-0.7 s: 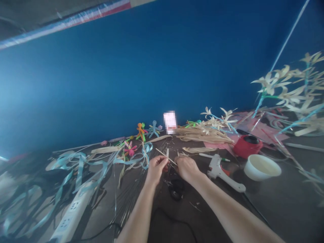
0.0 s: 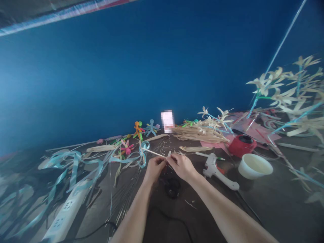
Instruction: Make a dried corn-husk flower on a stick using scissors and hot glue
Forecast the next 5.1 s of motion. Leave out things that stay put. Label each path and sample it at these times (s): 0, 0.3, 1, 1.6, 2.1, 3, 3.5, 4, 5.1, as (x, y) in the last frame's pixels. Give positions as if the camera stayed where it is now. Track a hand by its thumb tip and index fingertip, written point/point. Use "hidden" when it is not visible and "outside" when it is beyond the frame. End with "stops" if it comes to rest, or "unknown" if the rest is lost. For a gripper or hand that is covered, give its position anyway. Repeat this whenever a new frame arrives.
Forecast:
black-handled scissors: (171, 187) (171, 187) (171, 187) (171, 187) (171, 187) (171, 187) (166, 184) (169, 167) (169, 168)
long narrow corn-husk strip: (158, 155) (159, 155) (159, 147) (159, 155) (165, 158) (160, 172) stops
small corn-husk petal piece: (169, 155) (170, 156) (167, 154) (169, 160) (152, 148) (167, 158) (150, 152) (146, 152) (152, 153)
left hand: (167, 160)/(168, 163) (169, 161)/(170, 163) (166, 158)/(166, 160) (170, 163)/(171, 164) (153, 154)/(153, 154) (167, 160)/(169, 161) (149, 153)/(152, 154) (144, 152)/(147, 154) (151, 154)/(152, 155)
right hand: (169, 158)/(170, 163) (169, 157)/(173, 167) (172, 157)/(170, 159) (170, 159)/(174, 166) (176, 161)/(172, 161) (171, 163)/(171, 165) (169, 194)/(171, 184) (174, 173)/(175, 173) (169, 172)/(173, 170)

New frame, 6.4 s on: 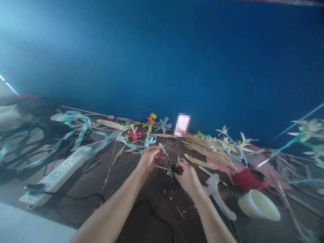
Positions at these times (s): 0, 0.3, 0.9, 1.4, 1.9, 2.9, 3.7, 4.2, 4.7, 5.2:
black-handled scissors: (171, 167) (171, 167) (171, 167) (172, 167) (173, 167) (172, 167) (174, 164) (167, 179) (164, 183) (164, 183)
small corn-husk petal piece: (161, 147) (161, 147) (161, 148) (161, 148) (161, 148) (162, 149) (159, 146) (161, 147) (166, 152) (165, 152)
left hand: (161, 149)/(161, 149) (161, 149)/(161, 149) (159, 147)/(160, 148) (160, 148)/(160, 149) (161, 148)/(161, 149) (162, 149)/(162, 151) (157, 146)/(158, 147) (161, 146)/(160, 146) (166, 152)/(166, 149) (163, 154)/(165, 154)
right hand: (172, 172)/(177, 173) (171, 172)/(178, 173) (171, 172)/(178, 173) (173, 172)/(176, 173) (173, 171)/(178, 174) (172, 171)/(177, 173) (173, 169)/(178, 172) (170, 188)/(173, 184) (171, 174)/(170, 176) (190, 159)/(186, 158)

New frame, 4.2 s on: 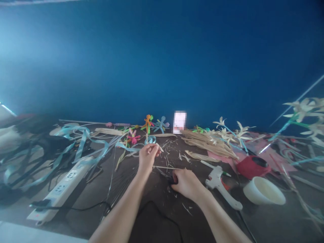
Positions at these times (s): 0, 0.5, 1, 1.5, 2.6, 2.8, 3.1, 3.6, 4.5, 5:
small corn-husk petal piece: (159, 148) (166, 151) (165, 152) (166, 158) (176, 159) (176, 159) (175, 159) (171, 157) (166, 151) (170, 151)
left hand: (159, 146)/(159, 147) (166, 151)/(165, 149) (163, 154)/(166, 153) (166, 160)/(167, 161) (175, 159)/(175, 160) (176, 160)/(176, 163) (176, 162)/(176, 162) (171, 159)/(172, 159) (168, 151)/(168, 151) (171, 153)/(171, 153)
right hand: (174, 186)/(177, 183) (173, 172)/(173, 175) (190, 155)/(186, 155) (184, 159)/(180, 158) (180, 160)/(175, 158) (180, 159)/(177, 160) (179, 160)/(176, 160) (177, 159)/(173, 159) (189, 158)/(186, 153) (188, 157)/(184, 154)

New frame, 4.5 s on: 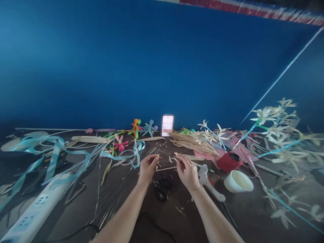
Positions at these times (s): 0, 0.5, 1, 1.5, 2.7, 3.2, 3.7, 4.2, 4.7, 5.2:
small corn-husk petal piece: (157, 157) (162, 156) (152, 145) (145, 126) (163, 161) (169, 166) (167, 164) (167, 165) (166, 162) (165, 162)
left hand: (159, 157)/(159, 156) (163, 159)/(162, 159) (153, 147)/(152, 148) (148, 128)/(147, 128) (163, 164)/(163, 164) (168, 169)/(168, 169) (166, 168)/(165, 167) (168, 168)/(167, 170) (166, 165)/(167, 169) (166, 166)/(166, 169)
right hand: (180, 161)/(176, 156) (179, 161)/(175, 158) (170, 176)/(169, 181) outside/(135, 239) (174, 161)/(173, 164) (171, 161)/(173, 165) (168, 162)/(170, 168) (168, 161)/(169, 167) (166, 163)/(166, 167) (166, 164)/(167, 168)

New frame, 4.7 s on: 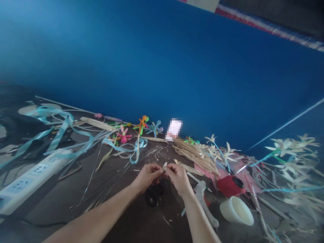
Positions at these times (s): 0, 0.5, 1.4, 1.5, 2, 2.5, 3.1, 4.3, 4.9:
black-handled scissors: (153, 193) (153, 193) (153, 193) (153, 193) (153, 193) (153, 193) (153, 193) (153, 193) (171, 182)
small corn-husk petal piece: (165, 166) (164, 166) (166, 166) (166, 166) (164, 166) (166, 167) (165, 167) (165, 166) (154, 153)
left hand: (164, 170)/(164, 174) (164, 170)/(164, 174) (164, 171)/(165, 175) (163, 171)/(165, 175) (164, 172)/(162, 173) (165, 175)/(165, 174) (165, 172)/(165, 176) (163, 172)/(161, 172) (154, 159)/(152, 160)
right hand: (165, 168)/(164, 171) (165, 169)/(164, 172) (166, 168)/(166, 171) (166, 168)/(166, 172) (165, 169)/(165, 171) (166, 170)/(165, 172) (164, 171)/(165, 172) (175, 162)/(173, 169) (168, 192)/(169, 193)

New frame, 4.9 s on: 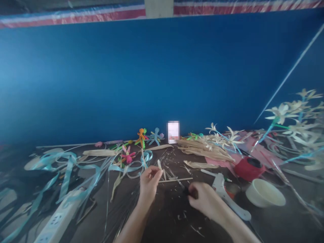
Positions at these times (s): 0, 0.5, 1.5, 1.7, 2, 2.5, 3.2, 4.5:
black-handled scissors: (185, 189) (180, 187) (181, 188) (181, 188) (181, 188) (183, 188) (198, 191) (200, 194)
small corn-husk petal piece: (159, 165) (168, 170) (170, 171) (170, 171) (170, 171) (170, 173) (175, 183) (174, 189)
left hand: (161, 171)/(160, 172) (170, 177)/(168, 182) (172, 178)/(171, 182) (172, 179)/(171, 182) (172, 179)/(171, 183) (172, 179)/(170, 182) (175, 191)/(169, 190) (171, 199)/(168, 196)
right hand: (187, 199)/(187, 200) (178, 193)/(180, 193) (179, 193)/(182, 194) (178, 193)/(182, 195) (178, 193)/(182, 194) (180, 192)/(185, 194) (199, 196)/(202, 201) (204, 204)/(206, 201)

